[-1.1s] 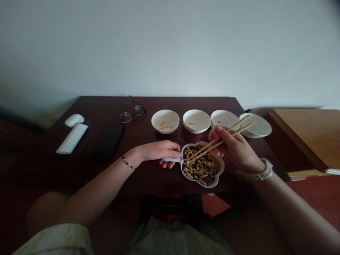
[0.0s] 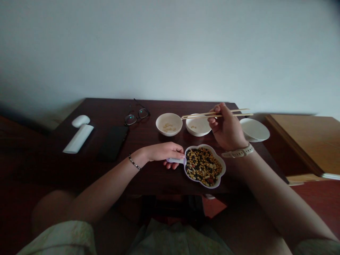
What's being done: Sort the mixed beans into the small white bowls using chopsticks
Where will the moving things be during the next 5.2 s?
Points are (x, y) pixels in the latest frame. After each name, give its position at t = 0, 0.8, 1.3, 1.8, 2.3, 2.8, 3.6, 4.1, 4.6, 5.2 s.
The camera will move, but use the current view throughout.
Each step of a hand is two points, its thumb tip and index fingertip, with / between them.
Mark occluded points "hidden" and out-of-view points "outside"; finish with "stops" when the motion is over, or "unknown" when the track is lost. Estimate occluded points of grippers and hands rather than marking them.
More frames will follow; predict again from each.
pair of wooden chopsticks: (217, 115) (224, 143) (219, 144) (221, 142) (221, 134) (213, 114) (218, 146) (214, 148) (215, 147) (210, 149)
lilac flower-shaped dish of mixed beans: (205, 166) (205, 166) (205, 166) (206, 166) (200, 163) (199, 165) (183, 157) stops
left hand: (187, 159)/(181, 162) (188, 157)/(182, 161) (188, 157)/(182, 161) (189, 156)/(183, 159) (183, 158)/(180, 162) (184, 162)/(175, 169) (166, 156)/(161, 162) stops
right hand: (219, 101)/(218, 113) (220, 131)/(216, 147) (214, 133)/(212, 148) (220, 125)/(219, 140) (225, 118)/(224, 131) (212, 100)/(207, 113) (210, 134)/(210, 149) (209, 135)/(208, 151) (208, 135)/(208, 150) (204, 137)/(205, 152)

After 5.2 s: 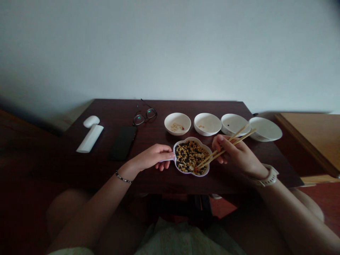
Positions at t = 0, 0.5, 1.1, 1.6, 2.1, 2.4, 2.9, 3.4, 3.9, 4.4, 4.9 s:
pair of wooden chopsticks: (224, 148) (224, 148) (224, 148) (228, 144) (220, 115) (222, 130) (213, 144) (219, 137) (218, 121) (209, 144) (209, 146)
right hand: (217, 136)/(217, 151) (217, 138)/(217, 153) (217, 138)/(217, 153) (225, 130)/(224, 145) (220, 101)/(213, 115) (220, 116)/(215, 131) (207, 132)/(206, 146) (215, 124)/(215, 138) (217, 109)/(214, 120) (203, 136)/(203, 149) (201, 138)/(201, 151)

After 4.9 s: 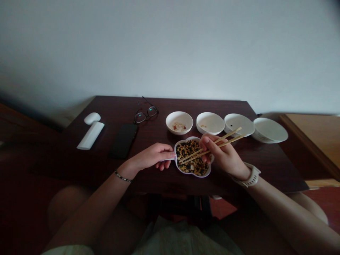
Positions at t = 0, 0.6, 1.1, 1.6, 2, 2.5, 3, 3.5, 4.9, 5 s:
pair of wooden chopsticks: (211, 147) (212, 146) (228, 119) (214, 138) (209, 146) (209, 147) (224, 131) (214, 136) (211, 144) (211, 145)
right hand: (204, 138)/(204, 151) (206, 136)/(206, 150) (225, 105)/(219, 119) (211, 125)/(209, 139) (202, 136)/(201, 149) (202, 138)/(202, 151) (225, 116)/(222, 130) (209, 124)/(206, 137) (204, 135)/(204, 149) (204, 136)/(204, 150)

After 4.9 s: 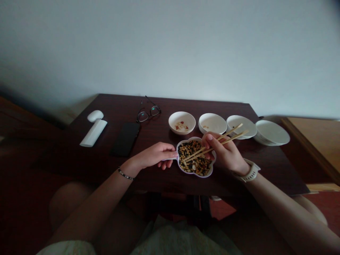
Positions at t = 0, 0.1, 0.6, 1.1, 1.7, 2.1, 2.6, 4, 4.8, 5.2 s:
pair of wooden chopsticks: (214, 145) (214, 145) (217, 143) (219, 122) (210, 136) (216, 134) (214, 136) (223, 136) (218, 139) (217, 143)
right hand: (207, 136)/(206, 149) (207, 137)/(207, 150) (212, 132)/(211, 147) (221, 111)/(215, 123) (202, 128)/(201, 140) (210, 123)/(208, 135) (209, 127)/(207, 140) (219, 126)/(216, 140) (214, 125)/(213, 140) (210, 133)/(210, 147)

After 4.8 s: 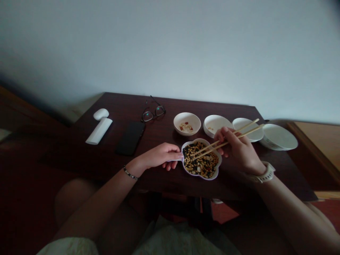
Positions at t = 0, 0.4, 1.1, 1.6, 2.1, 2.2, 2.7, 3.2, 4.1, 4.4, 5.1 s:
pair of wooden chopsticks: (226, 141) (224, 145) (226, 138) (234, 127) (230, 147) (229, 148) (232, 142) (231, 127) (226, 149) (222, 150) (225, 149)
right hand: (222, 127)/(220, 142) (218, 135)/(216, 149) (227, 124)/(229, 134) (236, 114)/(230, 126) (224, 136)/(222, 152) (220, 138)/(221, 154) (229, 128)/(227, 144) (234, 114)/(226, 125) (221, 138)/(218, 153) (216, 140)/(214, 154) (219, 136)/(216, 151)

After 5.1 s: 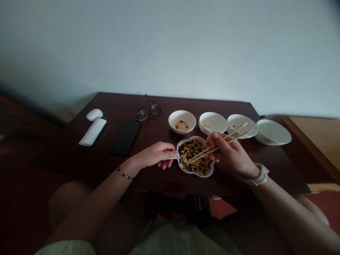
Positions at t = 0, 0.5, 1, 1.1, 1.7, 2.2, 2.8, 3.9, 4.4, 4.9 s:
pair of wooden chopsticks: (218, 146) (218, 146) (224, 136) (228, 128) (221, 144) (215, 147) (215, 148) (227, 141) (216, 150) (223, 143)
right hand: (213, 134)/(210, 148) (211, 135)/(209, 149) (225, 121)/(222, 136) (230, 114)/(224, 128) (216, 132)/(214, 147) (210, 135)/(207, 150) (209, 136)/(207, 150) (222, 128)/(220, 144) (208, 142)/(207, 155) (218, 132)/(216, 147)

